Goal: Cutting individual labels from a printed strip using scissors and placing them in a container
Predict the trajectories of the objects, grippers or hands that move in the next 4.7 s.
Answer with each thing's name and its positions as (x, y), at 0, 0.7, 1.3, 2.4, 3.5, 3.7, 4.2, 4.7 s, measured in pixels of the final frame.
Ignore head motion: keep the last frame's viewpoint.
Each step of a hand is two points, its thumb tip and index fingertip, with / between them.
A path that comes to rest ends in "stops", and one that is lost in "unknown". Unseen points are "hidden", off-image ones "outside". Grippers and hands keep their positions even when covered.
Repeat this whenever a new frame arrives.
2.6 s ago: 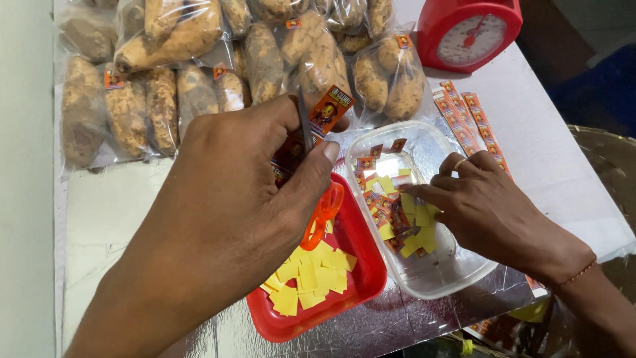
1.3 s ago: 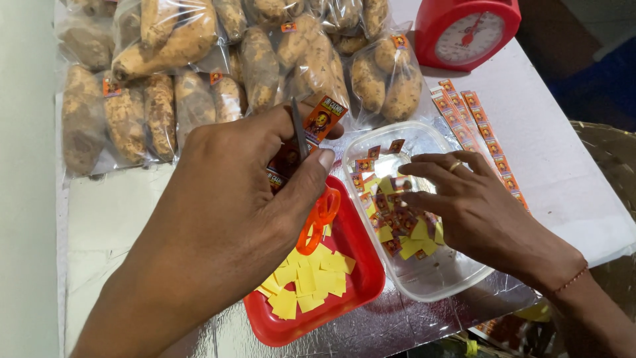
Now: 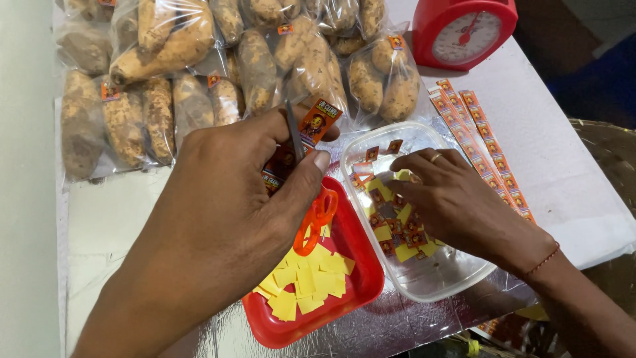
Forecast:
orange-handled scissors: (313, 209) (315, 213) (374, 231) (537, 183) (533, 189) (519, 190) (548, 222) (440, 308)
orange printed label strip: (283, 159) (286, 162) (337, 191) (244, 325) (309, 281) (301, 277) (301, 280) (313, 286)
left hand: (317, 157)/(295, 184) (319, 156)/(290, 189) (384, 177)/(398, 172) (377, 186)/(388, 164) (391, 219)/(418, 208) (389, 211)/(411, 201) (391, 219)/(419, 202) (385, 243)/(435, 221)
right hand: (415, 202)/(381, 183) (389, 201)/(396, 201) (397, 251)/(391, 212) (513, 206)/(541, 183) (507, 205)/(539, 184) (497, 207)/(517, 186) (516, 251)/(529, 224) (460, 351)/(434, 304)

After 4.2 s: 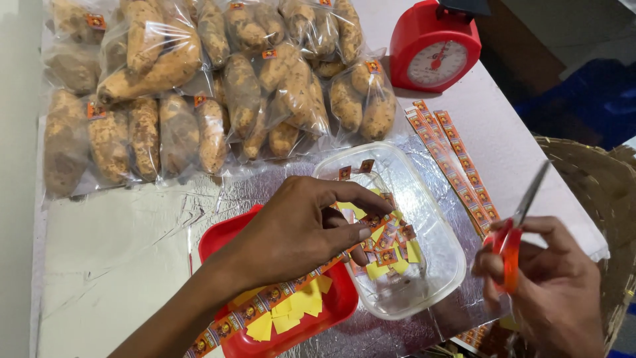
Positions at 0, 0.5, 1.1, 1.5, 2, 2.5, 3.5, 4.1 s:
orange-handled scissors: (514, 231) (421, 317) stops
orange printed label strip: (283, 291) (295, 297) (297, 302) (295, 306) (297, 308) (298, 307) (304, 308) (304, 311)
left hand: (368, 230)/(394, 214) (363, 253)/(409, 232) (366, 255)/(411, 240) (371, 261)/(410, 241) (376, 262)/(412, 240) (378, 262)/(413, 239) (383, 263)/(414, 238) (379, 267)/(417, 242)
right hand: (487, 259)/(498, 234) outside/(416, 314) (438, 356)/(413, 311) (440, 347)/(418, 311) (439, 352)/(419, 312) (437, 353)/(418, 313) stops

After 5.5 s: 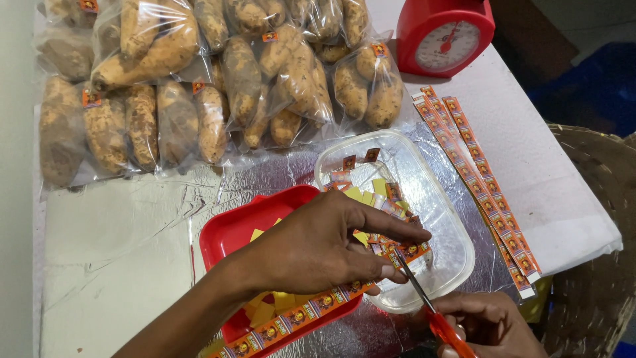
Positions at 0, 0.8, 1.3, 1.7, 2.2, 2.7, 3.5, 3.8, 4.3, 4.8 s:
orange-handled scissors: (434, 314) (434, 314) (434, 313) (432, 312) (432, 312) (442, 317) (446, 318) (425, 322) (410, 328) (392, 316)
orange printed label strip: (311, 309) (312, 311) (316, 315) (314, 313) (317, 314) (312, 313) (292, 315) (268, 305) (263, 323) (259, 351)
left hand: (400, 280)/(426, 241) (397, 275)/(427, 238) (398, 278)/(431, 244) (399, 279)/(430, 244) (399, 281)/(433, 247) (381, 269)/(426, 240) (376, 257)/(385, 229) (369, 224)/(368, 209) (337, 253)/(334, 224) (319, 295)/(319, 241)
right hand: (440, 351)/(426, 315) (439, 350)/(423, 314) (440, 349)/(421, 313) (439, 352)/(424, 313) (439, 349)/(421, 314) (447, 348)/(432, 316) (447, 357)/(427, 318) (418, 356)/(403, 326) outside/(391, 328) (432, 356)/(396, 312)

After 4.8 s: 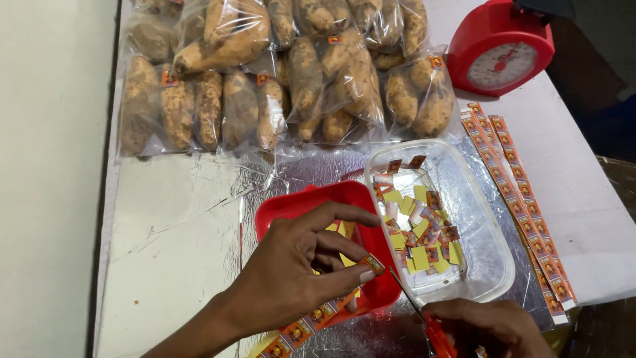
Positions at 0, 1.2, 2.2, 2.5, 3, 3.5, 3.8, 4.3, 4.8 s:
orange-handled scissors: (423, 316) (417, 314) (417, 317) (415, 317) (414, 315) (411, 318) stops
orange printed label strip: (316, 318) (303, 323) (305, 325) (305, 330) stops
left hand: (376, 276)/(378, 228) (364, 281)/(375, 218) (364, 283)/(373, 218) (364, 288)/(377, 224) (364, 286)/(376, 222) (362, 289)/(378, 228) stops
right hand: (465, 357)/(426, 314) (429, 354)/(421, 302) (431, 349)/(422, 306) (430, 354)/(419, 306) (430, 344)/(421, 304) (426, 355)/(416, 305) (425, 349)/(416, 305) (426, 350)/(416, 305) (425, 343)/(417, 304)

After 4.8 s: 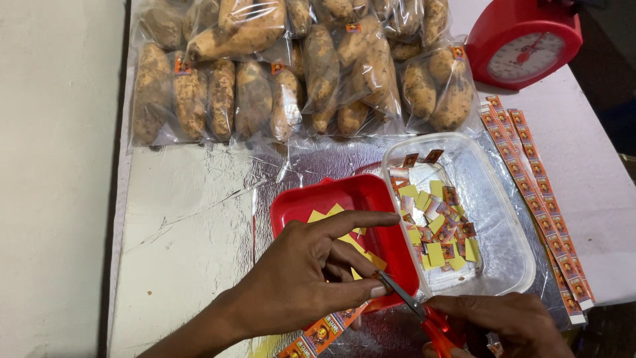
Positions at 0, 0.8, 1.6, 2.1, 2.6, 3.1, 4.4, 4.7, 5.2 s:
orange-handled scissors: (421, 315) (473, 300) (520, 308) (502, 313) (490, 312) (493, 314) stops
orange printed label strip: (323, 331) (332, 284) (435, 282) (408, 285) (405, 289) (406, 290) (410, 290) stops
left hand: (381, 291)/(396, 227) (379, 258)/(380, 246) (506, 244)/(538, 220) (474, 257)/(517, 236) (478, 263)/(513, 240) (482, 261)/(515, 237) (481, 265)/(518, 241) (480, 264)/(517, 239) (484, 268)/(522, 244)
right hand: (439, 341)/(431, 302) (474, 335)/(470, 295) (511, 345)/(508, 299) (513, 354)/(493, 309) (501, 351)/(480, 311) (503, 353)/(484, 312) (502, 350)/(481, 313) (498, 348)/(476, 316) (503, 351)/(480, 319)

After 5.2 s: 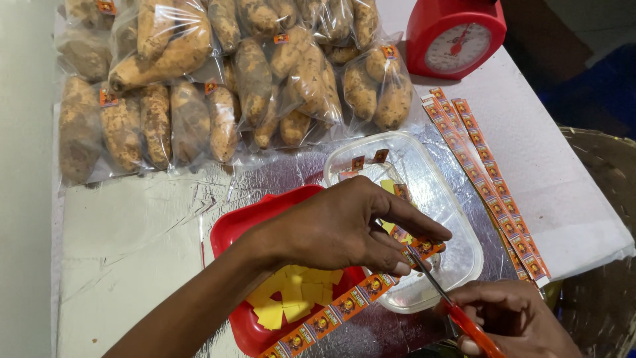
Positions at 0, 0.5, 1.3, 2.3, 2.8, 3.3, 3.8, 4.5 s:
orange-handled scissors: (451, 306) (450, 305) (451, 307) (452, 307) (450, 306) (452, 308) (457, 311) (494, 316)
left hand: (412, 271)/(447, 241) (414, 269)/(448, 239) (413, 274)/(452, 239) (414, 275)/(451, 243) (415, 275)/(452, 243) (417, 282)/(456, 245) (409, 276)/(453, 241) (402, 268)/(436, 220)
right hand: (459, 343)/(439, 313) (456, 341)/(437, 314) (457, 341)/(437, 314) (456, 341)/(437, 314) (454, 340)/(436, 314) (457, 341)/(435, 314) (460, 345)/(444, 316) (496, 349)/(477, 311)

